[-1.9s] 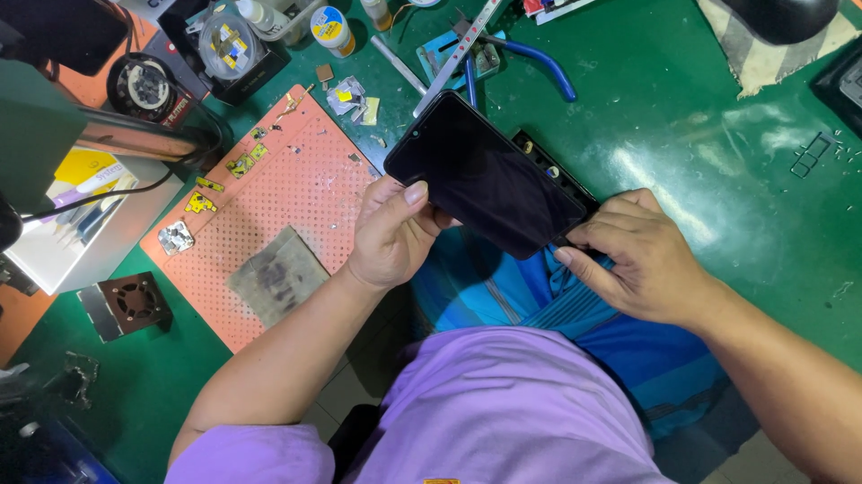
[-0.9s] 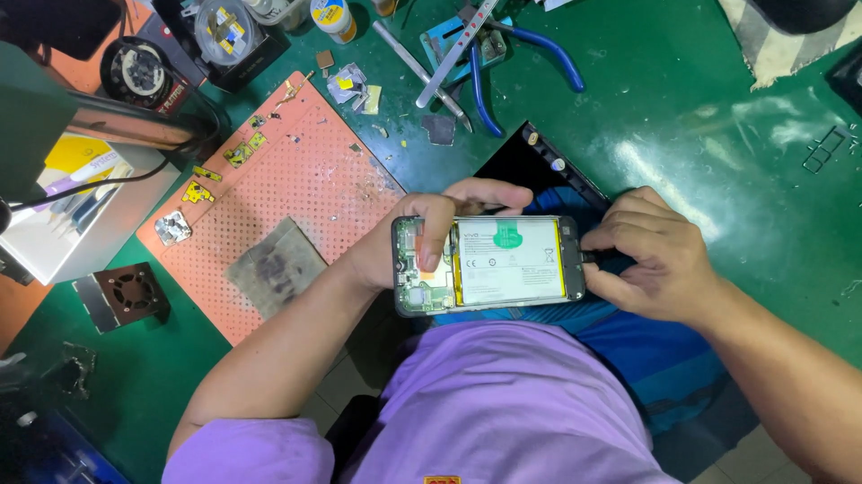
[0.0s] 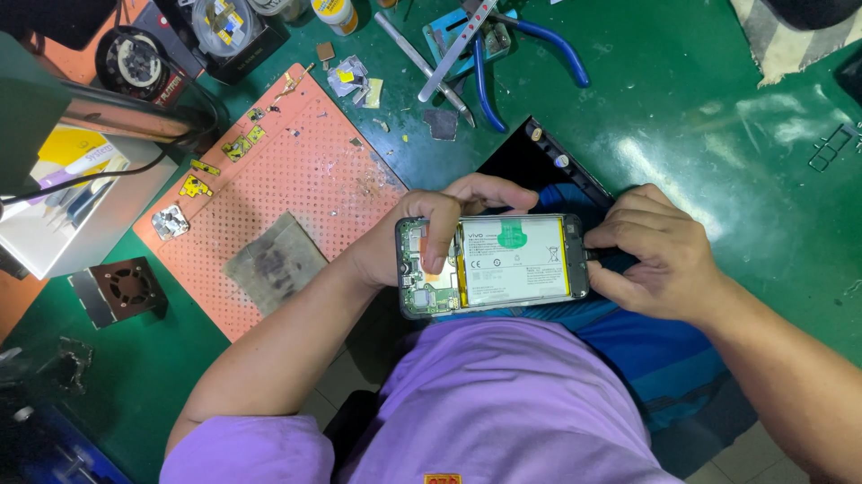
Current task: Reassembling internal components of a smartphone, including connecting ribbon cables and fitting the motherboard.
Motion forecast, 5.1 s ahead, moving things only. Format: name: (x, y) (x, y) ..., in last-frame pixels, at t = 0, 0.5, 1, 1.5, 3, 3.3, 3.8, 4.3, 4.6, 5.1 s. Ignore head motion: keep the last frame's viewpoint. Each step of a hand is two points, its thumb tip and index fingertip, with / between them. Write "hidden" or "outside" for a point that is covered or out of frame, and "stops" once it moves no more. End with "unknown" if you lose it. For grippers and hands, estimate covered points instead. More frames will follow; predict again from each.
opened smartphone with exposed battery: (492, 263) (501, 185) (498, 178) (488, 161) (694, 344) (754, 375) (683, 338) (686, 366) (663, 367) (661, 355)
black multi-head charging cable: (595, 254) (609, 242) (607, 237) (607, 234) outside outside (853, 475) hidden hidden hidden
left hand: (451, 274)/(427, 268) (449, 168)/(477, 128) (444, 160)/(473, 141) (422, 149)/(449, 142) (697, 333)/(739, 321) (792, 376)/(781, 350) (706, 307)/(742, 323) (700, 373)/(724, 349) (660, 340)/(719, 359) (682, 354)/(698, 369)
right hand: (579, 256)/(587, 245) (579, 247)/(596, 248) (586, 236)/(595, 230) (573, 232)/(586, 227) (723, 473)/(738, 438) (793, 476)/(789, 437) outside (721, 383)/(757, 391) (743, 371)/(764, 366) (687, 386)/(715, 345)

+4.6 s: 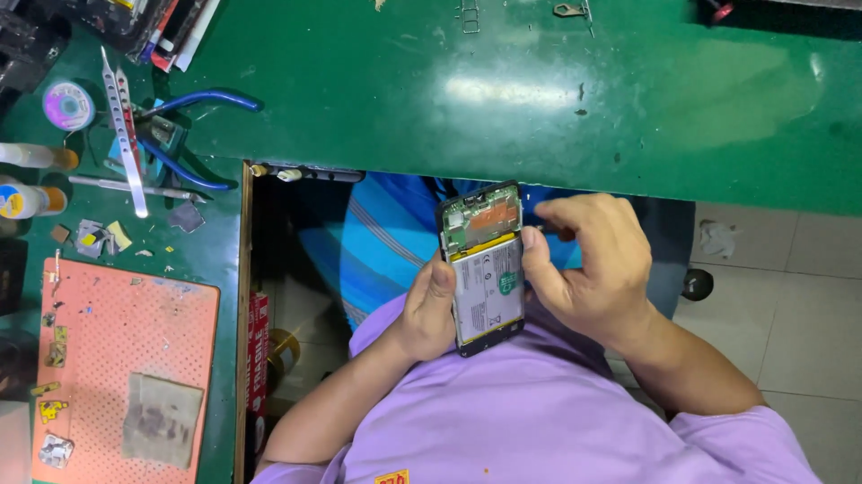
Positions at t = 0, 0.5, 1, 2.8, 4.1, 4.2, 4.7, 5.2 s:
opened smartphone with exposed battery: (483, 269) (474, 261) (474, 206) (495, 129) stops
left hand: (440, 256)/(510, 232) (464, 254)/(500, 252) (478, 210)/(476, 156) (505, 170)/(503, 64) (504, 167)/(505, 71) (504, 167)/(505, 70) (504, 166)/(505, 69) (503, 169)/(504, 61)
right hand: (528, 229)/(538, 213) (495, 274)/(489, 227) (578, 211)/(604, 159) unknown

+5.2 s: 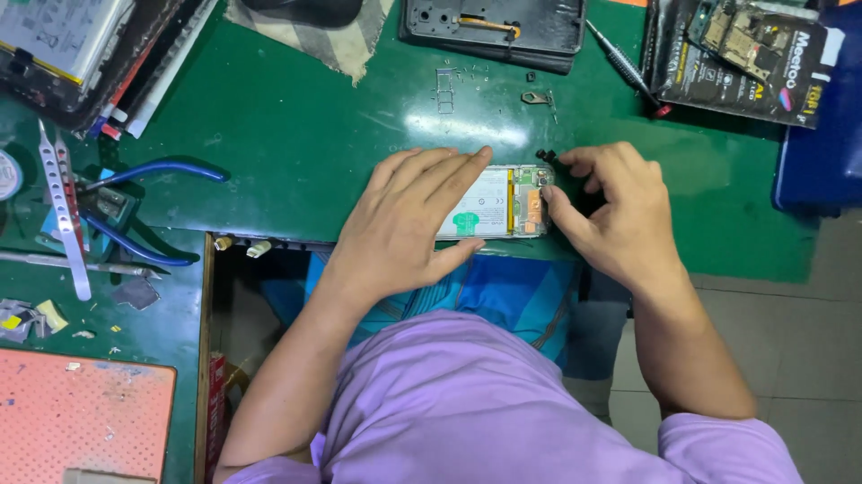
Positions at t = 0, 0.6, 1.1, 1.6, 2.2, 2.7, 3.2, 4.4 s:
opened smartphone with exposed battery: (474, 202) (504, 254) (486, 364) (483, 374) (485, 377) (488, 373) (480, 361) (474, 368)
small camera module with flex connector: (545, 156) (545, 156) (545, 156) (545, 156) (545, 156) (545, 156) (545, 156) (512, 307)
left hand: (482, 244)/(488, 152) (509, 292)/(485, 224) (467, 334)/(477, 286) (460, 330)/(479, 304) (473, 337)/(483, 311) (467, 331)/(482, 298) (447, 354)/(480, 307) (447, 348)/(475, 299)
right hand: (549, 194)/(561, 164) (568, 245)/(564, 201) (516, 320)/(505, 290) (505, 380)/(490, 337) (503, 378)/(494, 342) (523, 381)/(521, 319) (562, 174)/(563, 155) (518, 306)/(526, 301)

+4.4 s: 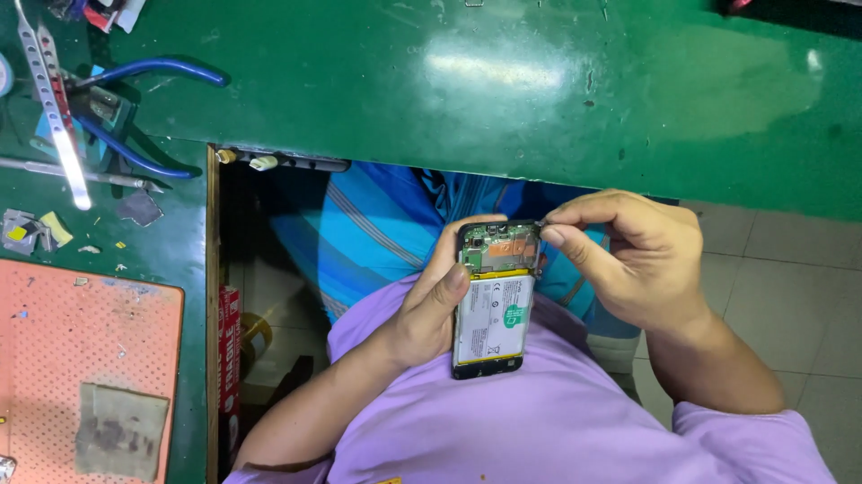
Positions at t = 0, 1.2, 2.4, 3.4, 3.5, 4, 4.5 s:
small camera module with flex connector: (541, 225) (569, 184) (575, 137) stops
left hand: (465, 268)/(498, 224) (468, 275)/(504, 215) (436, 267)/(489, 210) (463, 279)/(509, 221) (463, 279)/(509, 221) (463, 280)/(510, 221) (496, 299)/(497, 234)
right hand: (548, 228)/(556, 222) (578, 181)/(585, 181) (586, 0)/(619, 22) (515, 261)/(522, 251) (517, 261)/(518, 250) (517, 256)/(527, 248) (523, 237)/(533, 227)

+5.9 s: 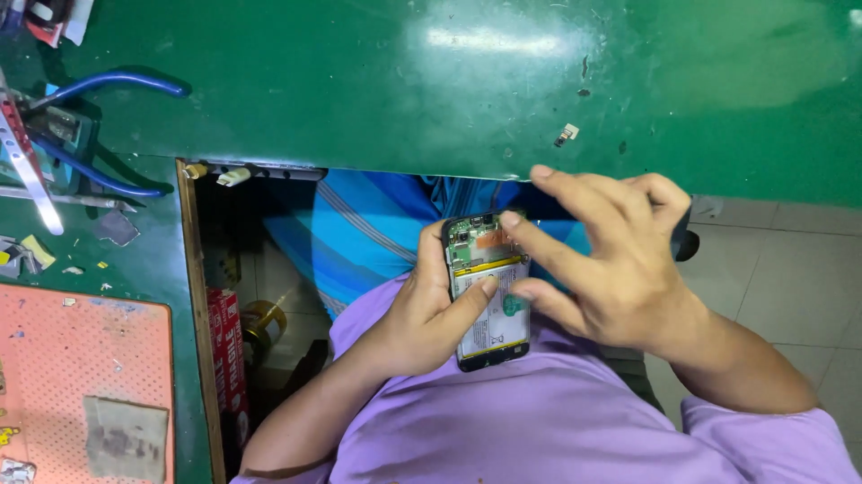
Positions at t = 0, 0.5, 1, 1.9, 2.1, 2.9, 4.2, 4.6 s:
opened smartphone with exposed battery: (488, 292) (487, 304) (490, 304) (484, 309) (483, 312) (476, 315) (478, 320) (482, 323)
small camera module with flex connector: (566, 134) (566, 134) (561, 138) (562, 155) (558, 151) (549, 170) (501, 272) (495, 268)
left hand: (489, 281)/(471, 230) (487, 293)/(478, 236) (487, 297)/(475, 235) (483, 303)/(472, 239) (483, 306)/(472, 243) (469, 267)/(463, 263) (475, 288)/(479, 237) (480, 287)/(487, 236)
right hand: (518, 284)/(510, 217) (593, 162)/(608, 132) (562, 139)/(571, 130) (568, 155)/(574, 154) (565, 153)/(568, 144) (546, 181)/(558, 170) (508, 276)/(516, 272) (502, 269)/(497, 259)

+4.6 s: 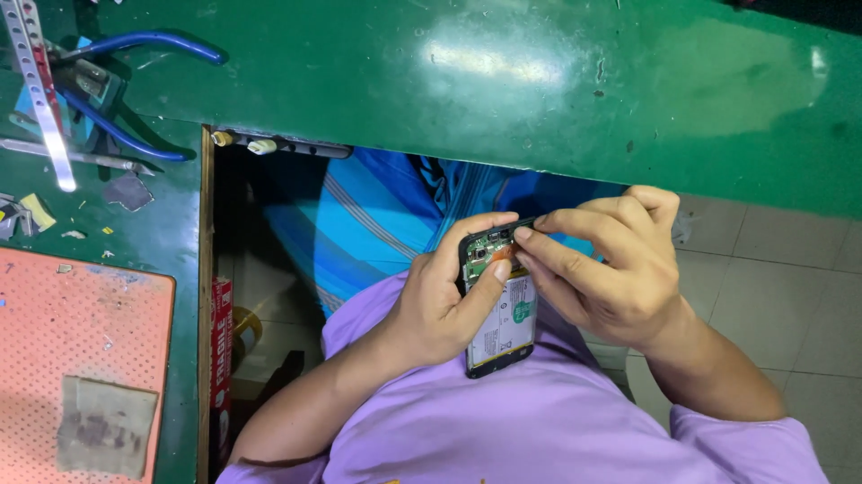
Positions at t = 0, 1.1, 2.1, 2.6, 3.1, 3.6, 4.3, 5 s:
opened smartphone with exposed battery: (501, 300) (499, 302) (512, 302) (514, 305) (514, 308) (516, 310) (515, 297) (513, 303)
small camera module with flex connector: (520, 243) hidden (530, 235) (532, 238) (534, 245) (537, 250) (539, 235) (542, 238)
left hand: (502, 264)/(508, 218) (502, 274)/(504, 219) (525, 264)/(521, 235) (532, 271)/(527, 241) (542, 278)/(539, 270) (548, 269)/(555, 281) (526, 266)/(542, 212) (530, 276)/(543, 214)
right hand: (525, 245)/(522, 234) (504, 282)/(506, 233) (532, 231)/(535, 228) (536, 241)/(540, 229) (539, 244)/(545, 243) (550, 249)/(549, 249) (560, 286)/(550, 247) (546, 263)/(544, 252)

